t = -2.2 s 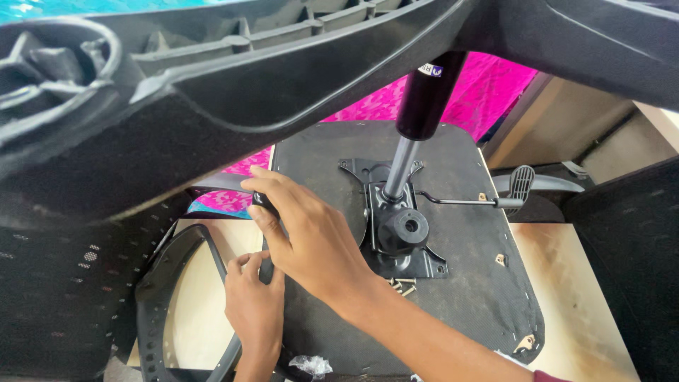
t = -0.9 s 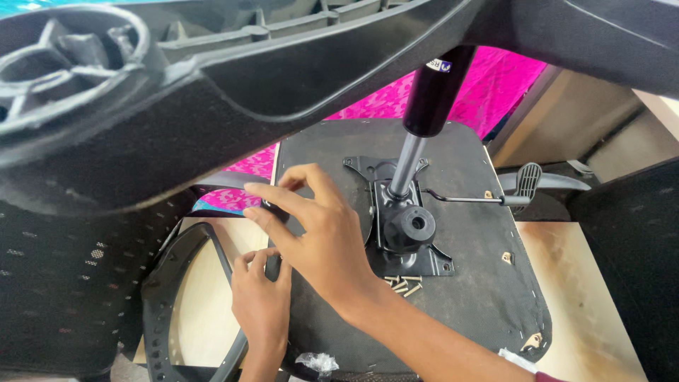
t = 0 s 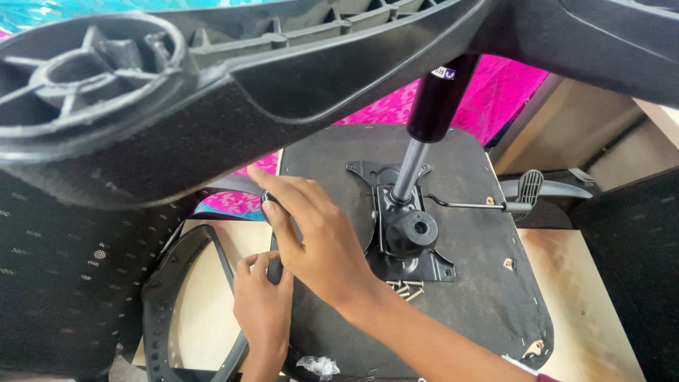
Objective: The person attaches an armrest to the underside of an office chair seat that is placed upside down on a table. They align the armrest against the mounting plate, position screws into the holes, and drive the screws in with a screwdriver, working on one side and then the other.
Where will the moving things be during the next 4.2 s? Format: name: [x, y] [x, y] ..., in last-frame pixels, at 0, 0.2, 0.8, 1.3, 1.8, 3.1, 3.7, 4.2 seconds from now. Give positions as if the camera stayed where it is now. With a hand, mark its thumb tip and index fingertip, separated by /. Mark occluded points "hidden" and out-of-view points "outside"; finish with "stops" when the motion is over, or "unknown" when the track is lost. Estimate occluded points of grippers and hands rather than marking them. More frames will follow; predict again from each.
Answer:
right hand: [261, 208]/[251, 174] [254, 220]/[254, 187] [265, 208]/[259, 174] [256, 218]/[253, 186] [261, 213]/[258, 189] [259, 212]/[253, 182] [256, 218]/[254, 187] [262, 219]/[252, 184]

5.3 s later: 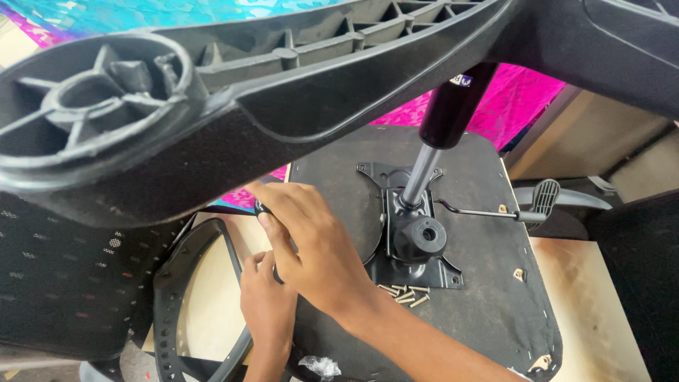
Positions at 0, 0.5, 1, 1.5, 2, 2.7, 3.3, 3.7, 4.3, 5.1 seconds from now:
black-handled screwdriver: [266, 215] [265, 216] [276, 220] [279, 216] [274, 206] [279, 215] [280, 214] [277, 214] [271, 208] [277, 207]
right hand: [258, 223]/[248, 188] [263, 221]/[256, 193] [258, 226]/[261, 193] [263, 217]/[264, 193] [270, 206]/[270, 181] [259, 218]/[260, 193] [260, 219]/[264, 187] [258, 220]/[264, 190] [262, 212]/[257, 184] [264, 213]/[259, 181]

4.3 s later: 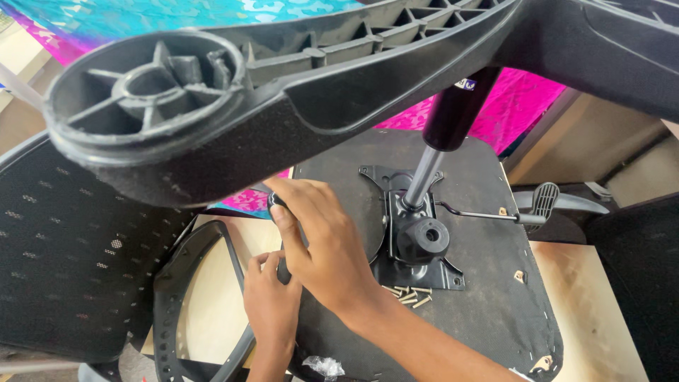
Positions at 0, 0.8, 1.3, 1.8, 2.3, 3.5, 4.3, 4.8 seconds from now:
black-handled screwdriver: [278, 207] [284, 206] [275, 213] [286, 216] [281, 219] [280, 211] [283, 221] [283, 219]
right hand: [269, 211]/[264, 184] [271, 212]/[266, 180] [272, 214]/[268, 188] [269, 215]/[271, 188] [262, 220]/[262, 195] [270, 215]/[261, 187] [263, 224]/[265, 202] [268, 219]/[264, 189]

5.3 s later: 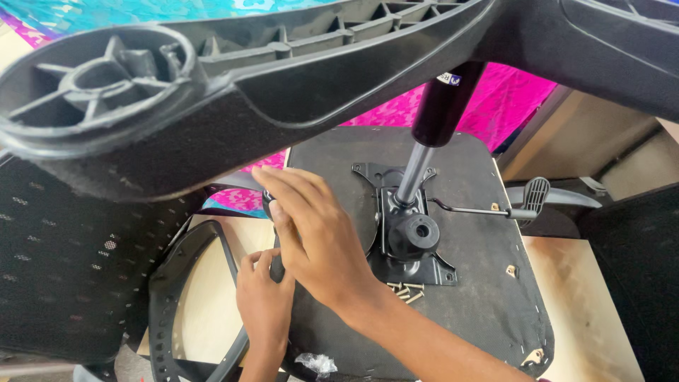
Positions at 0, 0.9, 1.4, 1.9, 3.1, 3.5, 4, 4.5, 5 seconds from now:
right hand: [267, 209]/[261, 176] [262, 217]/[260, 180] [257, 222]/[255, 188] [263, 212]/[258, 182] [267, 206]/[260, 178] [264, 209]/[258, 184] [271, 206]/[262, 172] [270, 208]/[262, 175] [263, 212]/[264, 181]

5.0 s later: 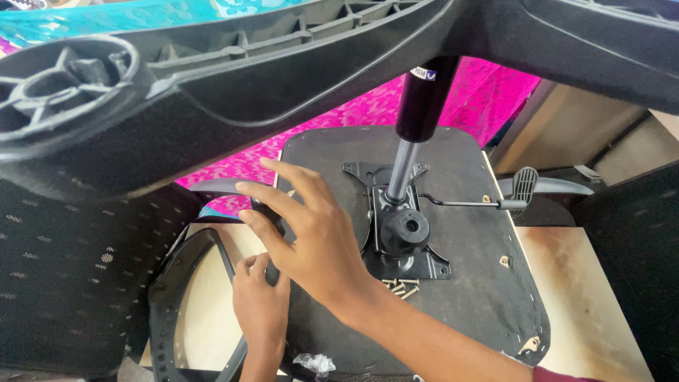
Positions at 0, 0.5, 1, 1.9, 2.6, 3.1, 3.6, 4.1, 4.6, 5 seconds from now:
black-handled screwdriver: [267, 213] [263, 217] [263, 218] [258, 218] [265, 214] [267, 220] [265, 214] [262, 210] [254, 209] [251, 211]
right hand: [247, 218]/[246, 187] [241, 225]/[238, 196] [243, 224]/[240, 198] [241, 222]/[231, 194] [249, 219]/[243, 186] [245, 226]/[240, 191] [248, 222]/[241, 192] [250, 216]/[241, 187] [251, 216]/[240, 182] [247, 219]/[235, 181]

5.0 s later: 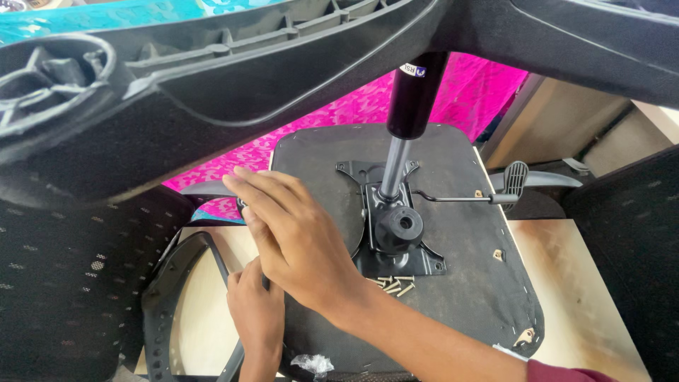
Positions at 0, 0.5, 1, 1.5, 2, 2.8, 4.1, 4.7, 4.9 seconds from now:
black-handled screwdriver: [245, 211] [250, 224] [250, 224] [244, 213] [248, 216] [250, 219] [255, 218] [239, 213] [251, 219]
right hand: [241, 220]/[228, 182] [229, 232]/[223, 198] [230, 229]/[222, 200] [234, 212]/[220, 179] [235, 221]/[225, 188] [234, 225]/[226, 193] [236, 220]/[229, 193] [238, 218]/[227, 181] [231, 223]/[227, 197]

